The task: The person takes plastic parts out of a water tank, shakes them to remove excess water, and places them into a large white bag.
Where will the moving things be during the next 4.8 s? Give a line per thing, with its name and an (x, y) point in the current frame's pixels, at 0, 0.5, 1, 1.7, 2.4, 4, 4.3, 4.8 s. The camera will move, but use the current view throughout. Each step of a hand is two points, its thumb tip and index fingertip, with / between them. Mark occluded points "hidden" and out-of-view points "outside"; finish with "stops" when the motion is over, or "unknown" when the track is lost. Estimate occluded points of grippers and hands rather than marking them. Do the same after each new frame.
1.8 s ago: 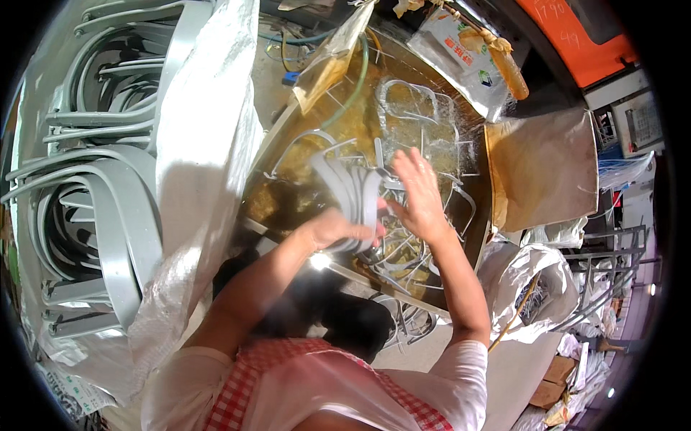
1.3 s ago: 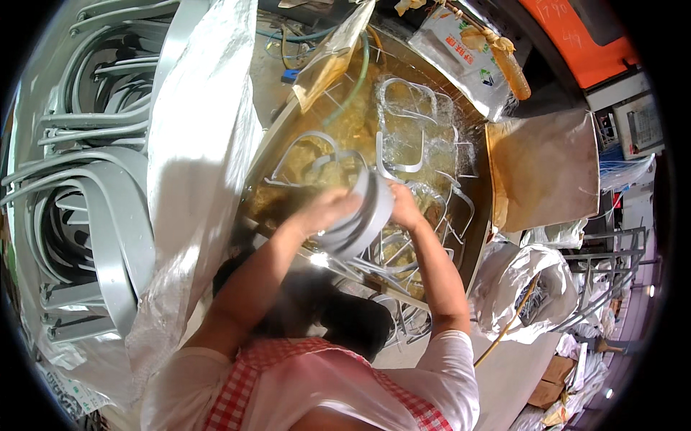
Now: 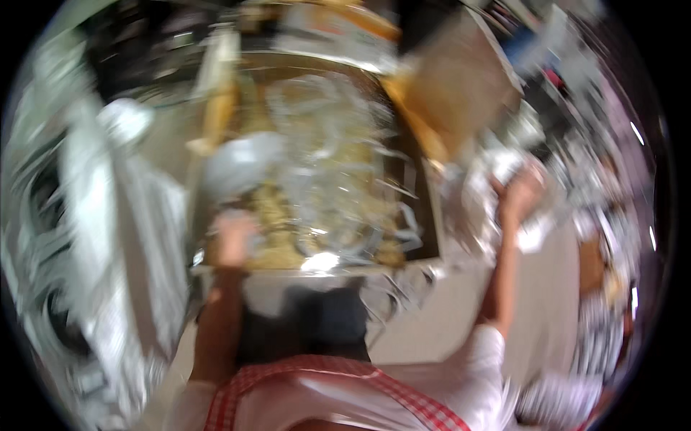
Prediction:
stack of gray U-shaped plastic handles: (240, 172) (379, 224) hidden (58, 307) stops
stack of gray U-shaped plastic handles: hidden hidden hidden hidden (264, 195) (284, 220) (253, 194) (281, 209)
left hand: (251, 217)/(249, 212) (313, 256)/(274, 202) unknown
right hand: (490, 180)/(510, 173) (356, 207)/(348, 168) unknown

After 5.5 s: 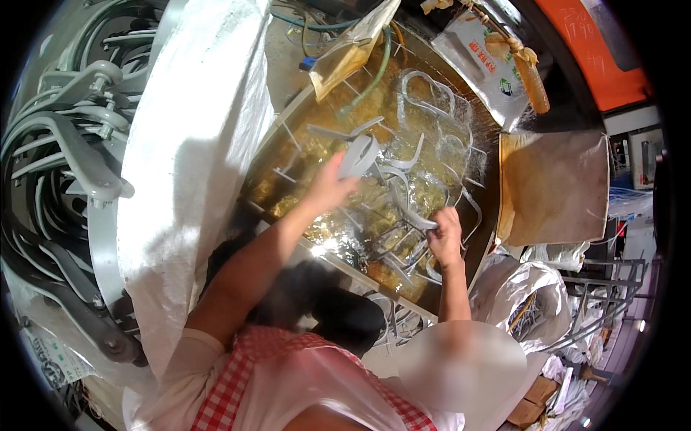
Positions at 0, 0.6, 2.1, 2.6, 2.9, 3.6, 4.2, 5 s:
stack of gray U-shaped plastic handles: (356, 156) (340, 147) (365, 198) (367, 206) (344, 213) (368, 202) (364, 248) (368, 171)
pair of curved gray plastic handles: hidden hidden hidden hidden hidden hidden (376, 207) (462, 233)
left hand: (359, 182)/(357, 154) (357, 170)/(352, 155) (357, 226)/(358, 219) (324, 242)/(332, 222) (301, 248)/(313, 235) (307, 242)/(313, 229) (309, 255)/(313, 247) (338, 199)/(336, 193)
right hand: (434, 228)/(435, 224) (426, 190)/(429, 176) (434, 181)/(438, 178) (420, 217)/(405, 226) (413, 225)/(383, 224) (434, 267)/(402, 272) (423, 220)/(398, 196) (476, 224)/(477, 220)

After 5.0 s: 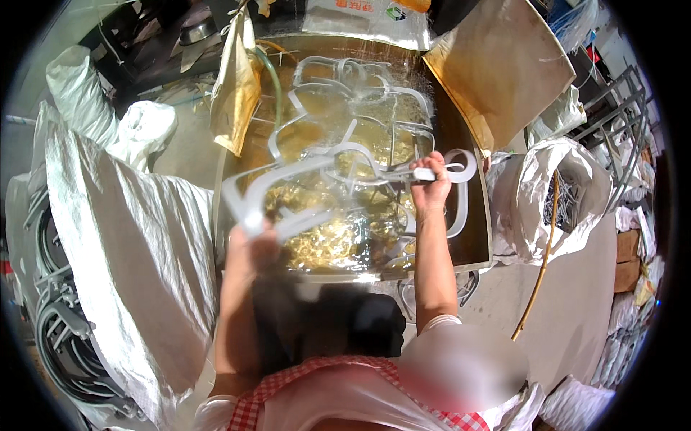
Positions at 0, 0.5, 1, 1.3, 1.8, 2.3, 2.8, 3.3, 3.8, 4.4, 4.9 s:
stack of gray U-shaped plastic handles: (286, 194) (265, 201) (288, 223) (274, 219) (247, 202) (296, 193) (322, 214) (322, 224) (317, 249) (325, 201) (284, 165)
pair of curved gray plastic handles: (426, 178) (376, 185) (339, 222) (355, 171) (350, 165) (362, 212) hidden hidden hidden hidden hidden
left hand: (275, 235)/(273, 230) (287, 197)/(282, 190) (281, 198)/(306, 197) (301, 210)/(305, 207) (302, 204)/(294, 187) (320, 245)/(330, 207) (334, 244)/(341, 209) (316, 234)/(331, 202) (312, 277)/(349, 242) (255, 192)/(262, 179) (280, 199)/(277, 193)
right hand: (433, 160)/(433, 155) (349, 261)/(345, 251) (373, 293)/(347, 286) (385, 184)/(382, 176) (371, 205)/(369, 199) (371, 230)/(369, 225) (337, 177)/(319, 161) (332, 191)/(323, 160) (320, 224)/(291, 190) (333, 166)/(329, 157) (342, 155)/(322, 143)

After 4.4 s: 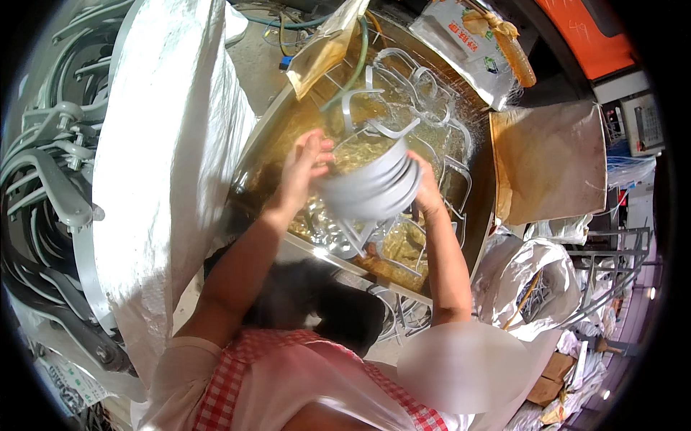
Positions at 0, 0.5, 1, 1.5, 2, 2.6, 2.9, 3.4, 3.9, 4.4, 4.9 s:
stack of gray U-shaped plastic handles: (369, 189) (361, 138) (356, 136) (350, 134) (339, 127) (338, 131) (415, 180) (563, 71) hidden (77, 41) (65, 31)
left hand: (330, 147)/(330, 137) (335, 165)/(332, 158) (342, 175)/(347, 177) (335, 173)/(341, 176) (317, 159)/(305, 150) (308, 161)/(292, 133) (368, 215)/(361, 165) unknown
right hand: (396, 164)/(393, 153) (430, 165)/(405, 141) (433, 199)/(401, 159) (390, 188)/(382, 154) (371, 197)/(375, 188) (382, 214)/(390, 198) (412, 195)/(417, 177) (537, 54)/(471, 3) unknown

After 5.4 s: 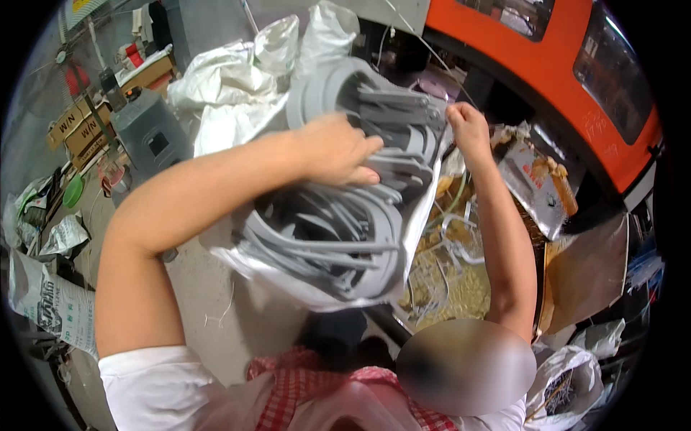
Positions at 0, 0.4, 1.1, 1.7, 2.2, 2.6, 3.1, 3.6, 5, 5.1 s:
stack of gray U-shaped plastic handles: (351, 113) (366, 125) stops
stack of gray U-shaped plastic handles: hidden (421, 287) (409, 284) (407, 265) (419, 297) (409, 299) (375, 294) (411, 263) (448, 271) (450, 283)
gray U-shaped plastic handle: hidden (407, 232) (407, 232) (407, 232) (407, 232) (407, 232) (401, 229) (469, 233) (467, 296) (468, 292)
left hand: (370, 184)/(362, 149) (335, 179)/(372, 122) (400, 272)/(398, 272) (407, 276)/(408, 269) (409, 271)/(408, 275) (408, 269)/(412, 274) (408, 304)/(408, 300) (442, 278)/(437, 275) (458, 302)/(465, 291) (458, 309)/(467, 297)
right hand: (450, 108)/(447, 112) (477, 213)/(480, 206) (392, 291)/(395, 290) (420, 255)/(414, 257) (431, 296)/(424, 297) (450, 255)/(441, 257) (395, 233)/(391, 237) (471, 249)/(468, 243) (482, 286)/(487, 282) (477, 282)/(484, 276)

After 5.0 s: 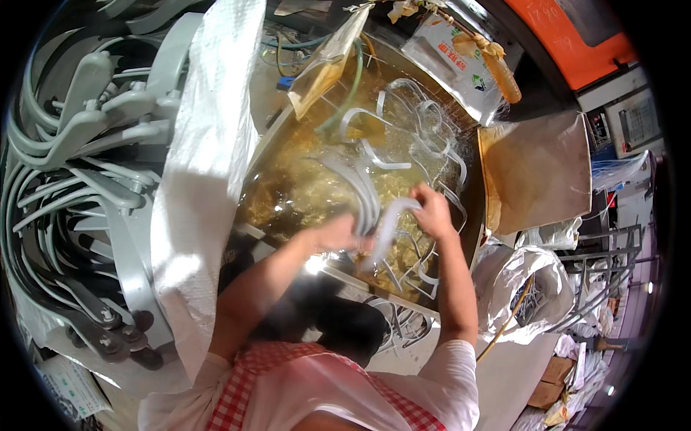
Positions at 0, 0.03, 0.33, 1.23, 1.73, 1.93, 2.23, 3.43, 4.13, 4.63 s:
stack of gray U-shaped plastic handles: (356, 194) (365, 205) (368, 230) (356, 157) (340, 154) (324, 135) (319, 142) (388, 171) hidden (118, 174)
left hand: (376, 243)/(385, 222) (378, 253)/(389, 230) (359, 284)/(390, 256) (335, 193)/(331, 181) (316, 182)/(308, 163) (310, 182)/(299, 168) (310, 184)/(301, 176) (353, 204)/(337, 172) unknown
right hand: (410, 204)/(416, 197) (403, 200)/(410, 189) (375, 207)/(368, 167) (428, 211)/(394, 188) (381, 223)/(384, 219) (374, 220)/(373, 207) (320, 232)/(321, 211) (513, 272)/(525, 264) unknown

